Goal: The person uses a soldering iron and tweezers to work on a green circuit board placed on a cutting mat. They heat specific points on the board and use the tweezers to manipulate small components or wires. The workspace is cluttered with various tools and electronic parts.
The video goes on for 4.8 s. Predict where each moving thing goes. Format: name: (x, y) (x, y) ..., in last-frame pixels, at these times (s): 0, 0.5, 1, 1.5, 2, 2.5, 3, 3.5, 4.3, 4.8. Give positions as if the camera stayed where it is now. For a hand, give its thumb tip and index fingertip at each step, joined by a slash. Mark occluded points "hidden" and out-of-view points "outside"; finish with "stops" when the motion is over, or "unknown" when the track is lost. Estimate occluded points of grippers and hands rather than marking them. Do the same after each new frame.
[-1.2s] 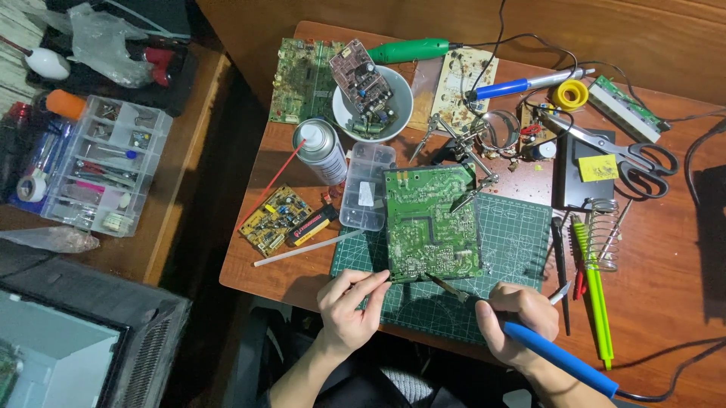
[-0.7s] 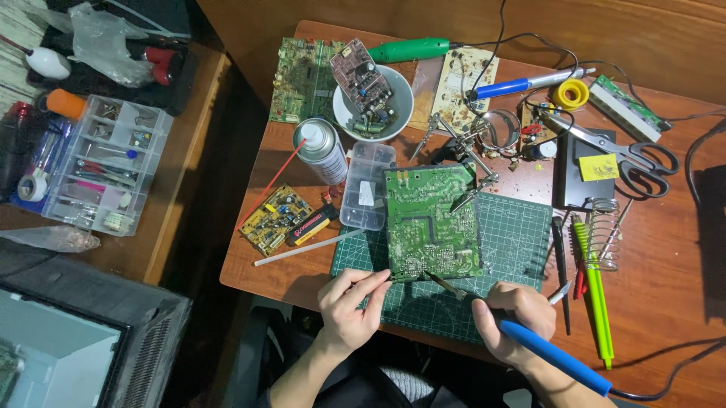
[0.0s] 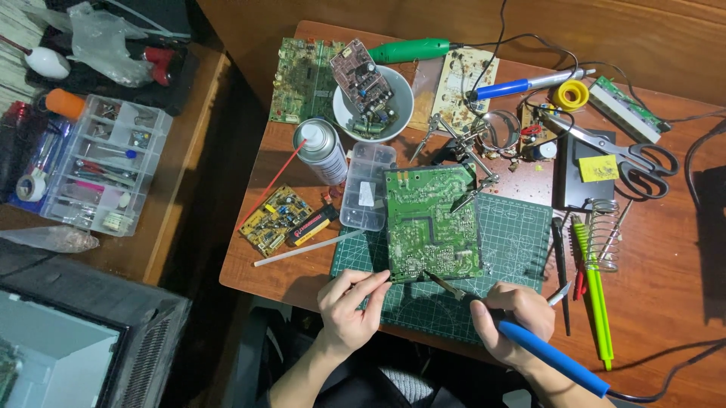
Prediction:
blue-handled soldering iron: (520, 335) (524, 339) (521, 336) (522, 336) (524, 338) (527, 338) (525, 342) (524, 343) (528, 347) (520, 343)
thin dark tweezers: (389, 281) (389, 281) (389, 281) (389, 281) (389, 281) (390, 281) (391, 281) (387, 279) (370, 263) (375, 266)
left hand: (386, 280)/(387, 273) (386, 280)/(387, 272) (385, 280)/(387, 272) (386, 280)/(387, 272) (387, 280)/(388, 273) (387, 280)/(387, 272) (388, 280)/(389, 273) (386, 279)/(387, 271) (363, 276)/(377, 265) (392, 276)/(395, 266)
right hand: (475, 302)/(486, 313) (478, 303)/(490, 315) (474, 302)/(486, 316) (476, 302)/(488, 316) (477, 303)/(489, 315) (482, 304)/(491, 313) (480, 307)/(492, 317) stops

